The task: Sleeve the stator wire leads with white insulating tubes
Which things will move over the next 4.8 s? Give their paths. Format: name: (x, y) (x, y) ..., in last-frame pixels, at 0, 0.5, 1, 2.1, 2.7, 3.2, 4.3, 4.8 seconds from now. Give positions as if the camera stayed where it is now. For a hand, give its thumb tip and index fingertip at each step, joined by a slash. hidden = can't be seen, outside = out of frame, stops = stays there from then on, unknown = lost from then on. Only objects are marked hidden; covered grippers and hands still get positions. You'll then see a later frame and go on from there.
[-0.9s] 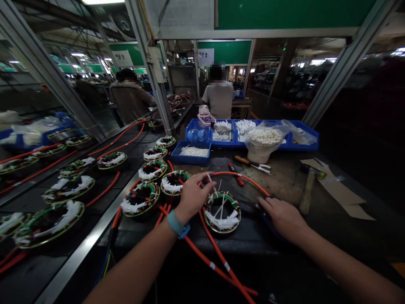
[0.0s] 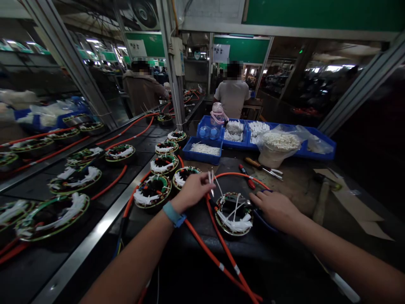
stator with orange cable: (234, 214) (234, 214) (234, 214) (234, 214) (238, 214) hidden (219, 222) (180, 187)
blue-handled scissors: (258, 211) (273, 220) (267, 232) (297, 192) (298, 195) stops
white zip tie ends: (212, 182) (221, 195) (232, 202) hidden hidden hidden hidden hidden
left hand: (215, 184)/(218, 179) (226, 202)/(228, 193) (238, 211)/(237, 213) (229, 172)/(228, 174) (242, 233)/(246, 226) unknown
right hand: (262, 205)/(251, 199) (280, 217)/(267, 212) (277, 228)/(265, 226) (286, 195)/(283, 191) (342, 185)/(325, 183) (341, 148)/(348, 154) (255, 233)/(244, 210) unknown

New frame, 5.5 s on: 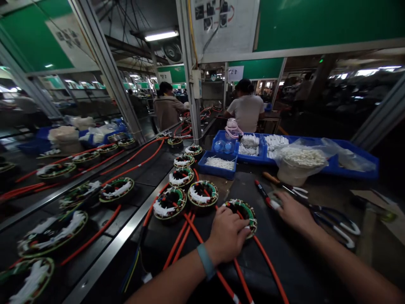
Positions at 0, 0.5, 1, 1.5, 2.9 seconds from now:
red and black marker: (263, 193) (285, 218) (274, 215) (257, 200) (190, 177)
red marker cap: (269, 203) (256, 224) (218, 258) (193, 230) (196, 238)
left hand: (249, 230)/(252, 226) (265, 250)/(255, 219) (230, 258)/(230, 275) (203, 233)/(204, 233) (206, 247)/(204, 238)
right hand: (277, 206)/(272, 198) (272, 218)/(269, 215) (266, 213)/(262, 213) (251, 200)/(249, 197) (183, 181)/(182, 177)

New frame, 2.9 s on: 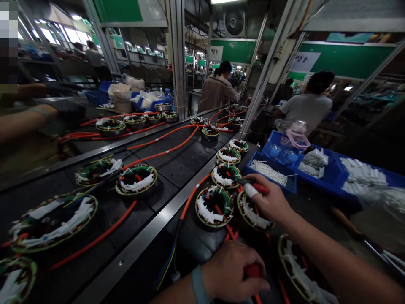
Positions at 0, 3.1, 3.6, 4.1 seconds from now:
red and black marker: (252, 185) hidden hidden (373, 283)
red marker cap: (252, 271) (275, 286) hidden hidden
left hand: (269, 295)/(263, 276) outside/(286, 279) outside outside

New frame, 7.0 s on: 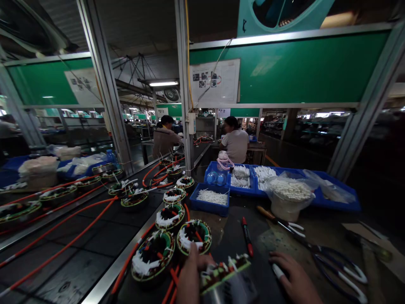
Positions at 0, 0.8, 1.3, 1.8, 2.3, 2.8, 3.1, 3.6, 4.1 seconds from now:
stator with orange cable: (227, 280) (159, 232) (160, 232) (160, 230) (160, 229) (160, 229) (160, 230) stops
left hand: (193, 243)/(213, 272) (154, 237)/(160, 230) (156, 237)/(160, 233) (156, 238)/(159, 233) unknown
right hand: (285, 281)/(268, 263) (285, 284)/(267, 264) (285, 283)/(267, 263) (284, 282)/(267, 263) (286, 283)/(267, 262) (285, 282)/(267, 263) (285, 284)/(267, 264) (285, 283)/(267, 263) (261, 287)/(247, 265)

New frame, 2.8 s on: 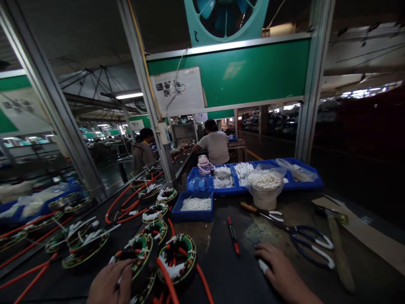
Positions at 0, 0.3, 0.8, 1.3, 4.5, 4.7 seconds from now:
stator with orange cable: (135, 258) (136, 260) (137, 260) (135, 263) (131, 272) (131, 272)
left hand: (130, 270)/(133, 264) (129, 272)/(133, 265) (128, 272)/(133, 266) (128, 271)/(133, 267) (130, 229)/(133, 231) (100, 235)/(111, 232)
right hand: (271, 273)/(254, 258) (272, 274)/(255, 259) (272, 273)/(255, 258) (251, 286)/(236, 266) unknown

